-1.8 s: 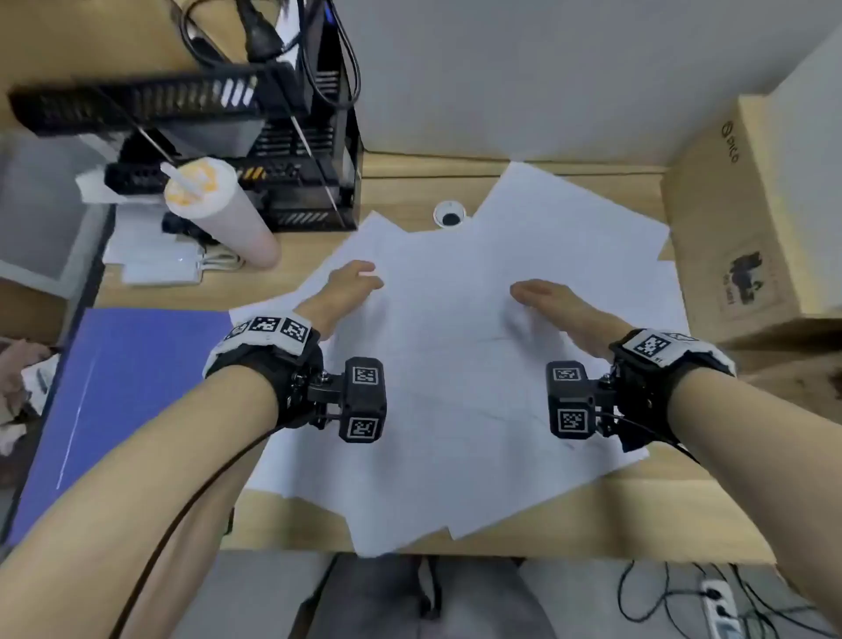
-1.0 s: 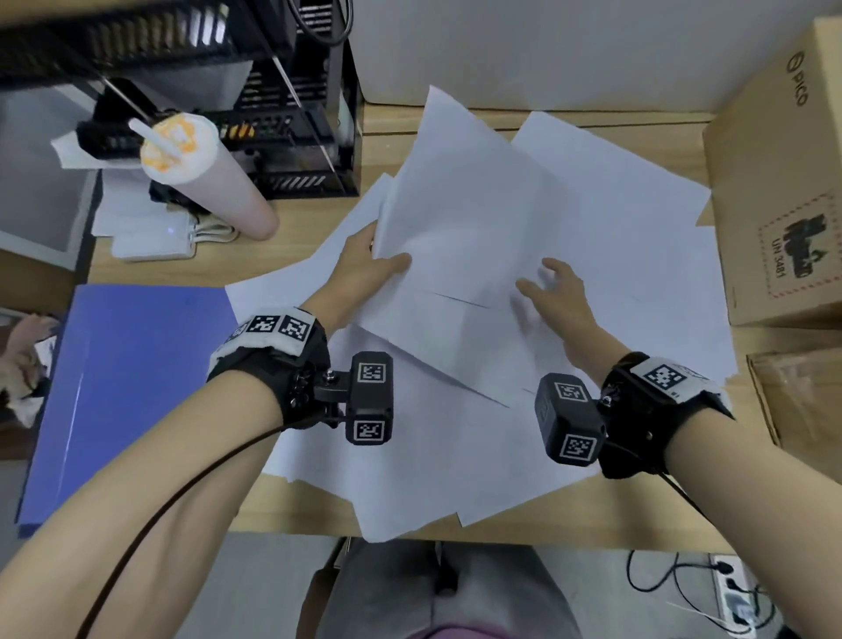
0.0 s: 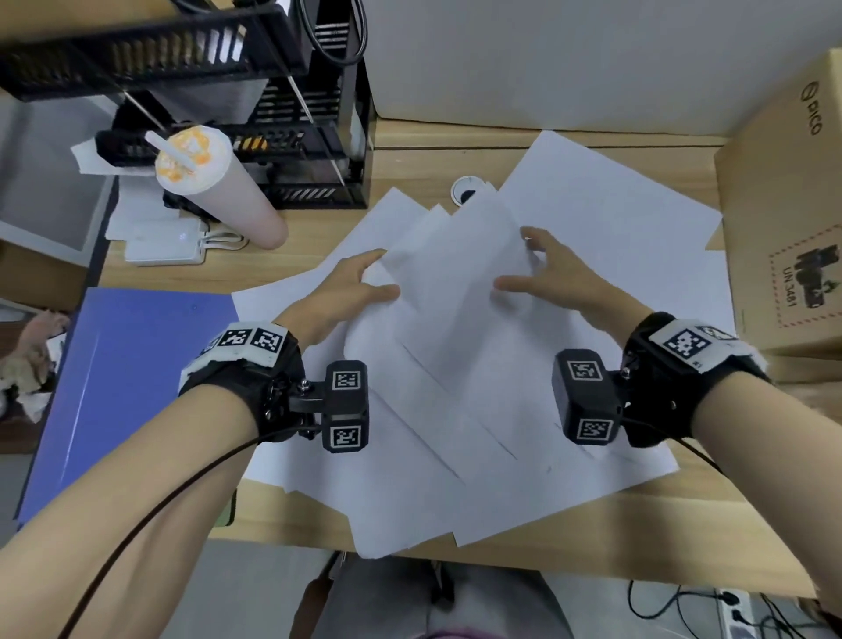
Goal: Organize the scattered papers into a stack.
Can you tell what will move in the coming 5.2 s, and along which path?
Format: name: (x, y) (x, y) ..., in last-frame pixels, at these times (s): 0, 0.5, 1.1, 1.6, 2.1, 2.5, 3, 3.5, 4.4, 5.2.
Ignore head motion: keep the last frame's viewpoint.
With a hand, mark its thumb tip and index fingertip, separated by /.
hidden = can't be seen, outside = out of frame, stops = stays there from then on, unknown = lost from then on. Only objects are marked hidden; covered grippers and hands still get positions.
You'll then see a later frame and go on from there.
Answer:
bunch of white paper sheets: (454, 310) (518, 323) (506, 305) (476, 294) (477, 279) (465, 284) (511, 297) (472, 328) (558, 304) (537, 292)
left hand: (400, 288)/(404, 261) (408, 305)/(370, 262) (426, 248)/(422, 234) (420, 262)/(406, 225) (439, 165)/(434, 153) (465, 197)/(470, 197) (423, 231)/(399, 219) (433, 274)/(430, 246) (487, 171)/(487, 180) (406, 156)/(423, 155)
right hand: (495, 279)/(522, 231) (580, 303)/(579, 290) (562, 296)/(561, 290) (521, 277)/(521, 266) (538, 273)/(532, 256) (507, 271)/(512, 242) (558, 265)/(568, 271) (522, 313)/(524, 304) (613, 302)/(606, 302) (599, 294)/(595, 291)

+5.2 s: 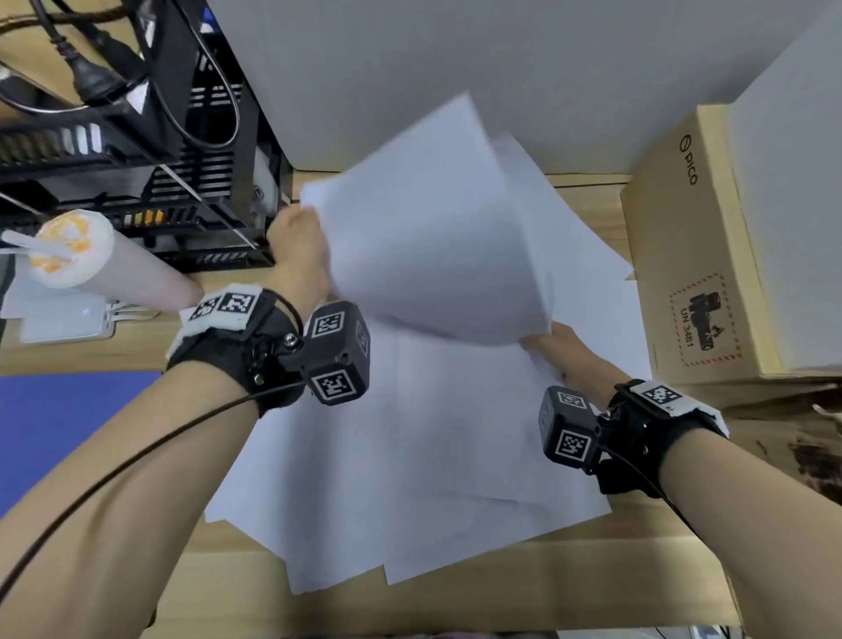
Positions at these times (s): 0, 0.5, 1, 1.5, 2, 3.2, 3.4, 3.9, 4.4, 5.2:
bunch of white paper sheets: (454, 349) (450, 343) (460, 357) (441, 126) (429, 157) (430, 227) (433, 306) (387, 329) (402, 327) (411, 331)
white paper sheet: (553, 237) (553, 237) (553, 237) (553, 237) (553, 237) (553, 237) (553, 237) (516, 250) (445, 273) hidden
left hand: (310, 222)/(325, 221) (306, 284)/(317, 288) (401, 293)/(374, 270) (367, 166)/(363, 135) (350, 210)/(347, 184) (371, 214)/(375, 204) (380, 282)/(385, 263) (327, 316)/(330, 287) (342, 319)/(342, 297) (359, 324)/(362, 303)
right hand: (520, 340)/(518, 335) (532, 311)/(524, 325) (503, 322)/(501, 307) (494, 158)/(502, 136) (490, 172)/(489, 151) (499, 229)/(485, 207) (497, 307)/(484, 289) (519, 309)/(521, 294) (525, 292)/(520, 283) (468, 306)/(472, 310)

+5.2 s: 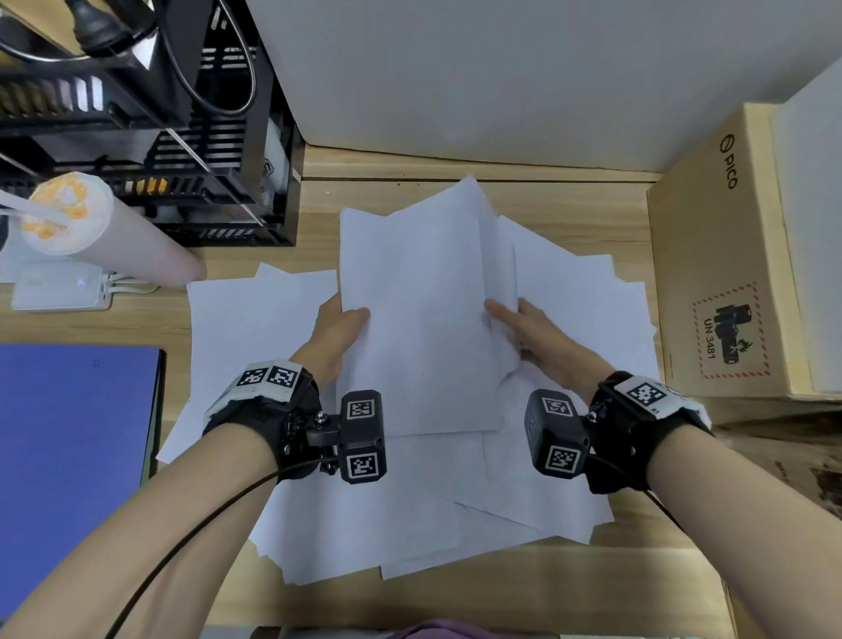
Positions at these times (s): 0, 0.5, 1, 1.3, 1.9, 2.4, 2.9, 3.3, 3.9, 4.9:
bunch of white paper sheets: (421, 323) (424, 326) (442, 322) (474, 320) (475, 368) (474, 379) (469, 372) (464, 391) (457, 386) (452, 350)
left hand: (367, 313)/(371, 291) (359, 323)/(366, 303) (394, 296)/(384, 280) (427, 297)/(413, 278) (405, 331)/(411, 316) (406, 343)/(401, 326) (375, 331)/(382, 330) (380, 353)/(389, 344) (374, 354)/(377, 349) (350, 305)/(339, 276)
right hand: (483, 301)/(485, 305) (508, 330)/(493, 320) (500, 338)/(490, 311) (544, 332)/(533, 308) (587, 364)/(625, 343) (592, 382)/(594, 366) (659, 327)/(668, 334) (693, 170)/(686, 134) (669, 214)/(678, 178) (579, 375)/(571, 374)

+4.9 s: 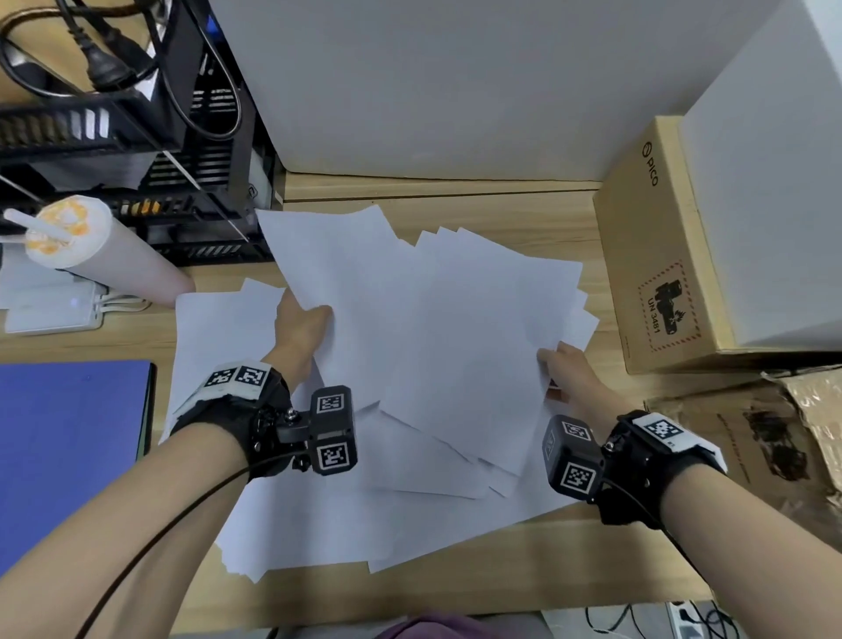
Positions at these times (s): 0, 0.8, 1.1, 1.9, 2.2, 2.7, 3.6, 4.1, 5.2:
bunch of white paper sheets: (428, 343) (408, 346) (376, 355) (375, 360) (395, 366) (431, 376) (438, 374) (441, 374) (433, 365)
left hand: (331, 306)/(320, 282) (326, 361)/(337, 354) (292, 368)/(295, 349) (330, 383)/(344, 391) (340, 353)/(342, 348) (369, 369)/(377, 374) (338, 358)/(328, 335) (321, 329)/(325, 343) (283, 360)/(293, 358)
right hand: (546, 359)/(538, 358) (574, 272)/(563, 280) (494, 280)/(494, 290) (422, 307)/(463, 279) (444, 328)/(459, 314) (485, 341)/(480, 331) (508, 338)/(523, 343) (513, 363)/(501, 355) (478, 313)/(490, 296)

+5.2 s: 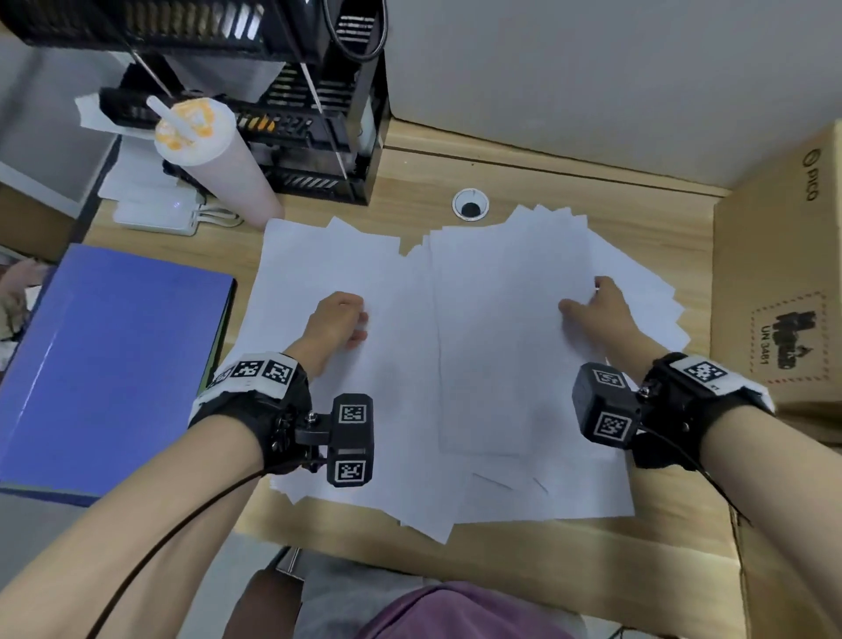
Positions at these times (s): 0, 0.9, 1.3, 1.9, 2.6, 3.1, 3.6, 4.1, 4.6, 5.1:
bunch of white paper sheets: (500, 343) (490, 377) (492, 383) (476, 209) (420, 234) (407, 220) (385, 226) (372, 242) (403, 354) (441, 385)
left hand: (357, 303)/(367, 303) (434, 342)/(412, 323) (454, 342)/(455, 321) (393, 196)/(391, 156) (332, 255)/(343, 230) (316, 265)/(325, 236) (303, 274)/(311, 241) (294, 292)/(309, 268) (277, 333)/(253, 310) (345, 342)/(336, 325)
right hand: (563, 300)/(578, 286) (550, 362)/(584, 349) (553, 380)/(563, 362) (555, 273)/(552, 254) (492, 302)/(486, 269) (486, 277)/(477, 254) (453, 301)/(432, 275) (429, 300)/(421, 292) (462, 373)/(447, 362) (504, 414)/(488, 403)

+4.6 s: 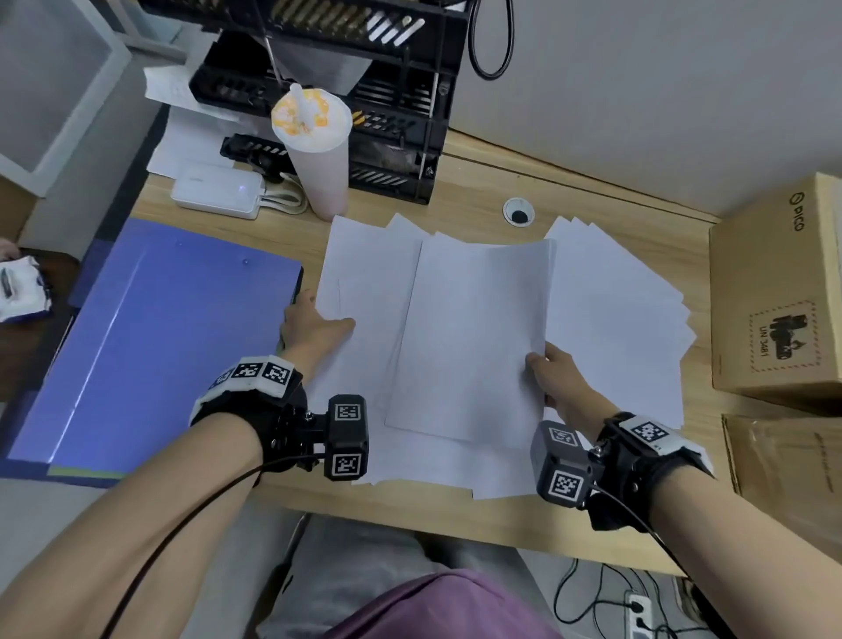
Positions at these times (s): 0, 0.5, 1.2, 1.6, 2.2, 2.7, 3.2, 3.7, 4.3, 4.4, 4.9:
bunch of white paper sheets: (474, 343) (509, 371) (508, 354) (498, 341) (499, 374) (479, 379) (477, 362) (506, 297) (486, 389) (487, 388) (519, 239)
left hand: (352, 319)/(320, 297) (413, 330)/(401, 314) (516, 282)/(510, 278) (521, 57)/(550, 53) (406, 298)/(407, 301) (432, 289)/(428, 293) (357, 247)/(370, 259) (455, 186)/(474, 190) (451, 352)/(468, 337) (449, 339)/(456, 320) (463, 253)/(454, 225)
right hand: (532, 359)/(516, 350) (569, 396)/(553, 386) (560, 384)/(541, 370) (554, 390)/(537, 378) (609, 412)/(600, 399) (559, 371)/(548, 383) (568, 394)/(564, 390) (553, 377)/(544, 376) (522, 405)/(515, 389) (534, 398)/(526, 381) (593, 289)/(589, 276)

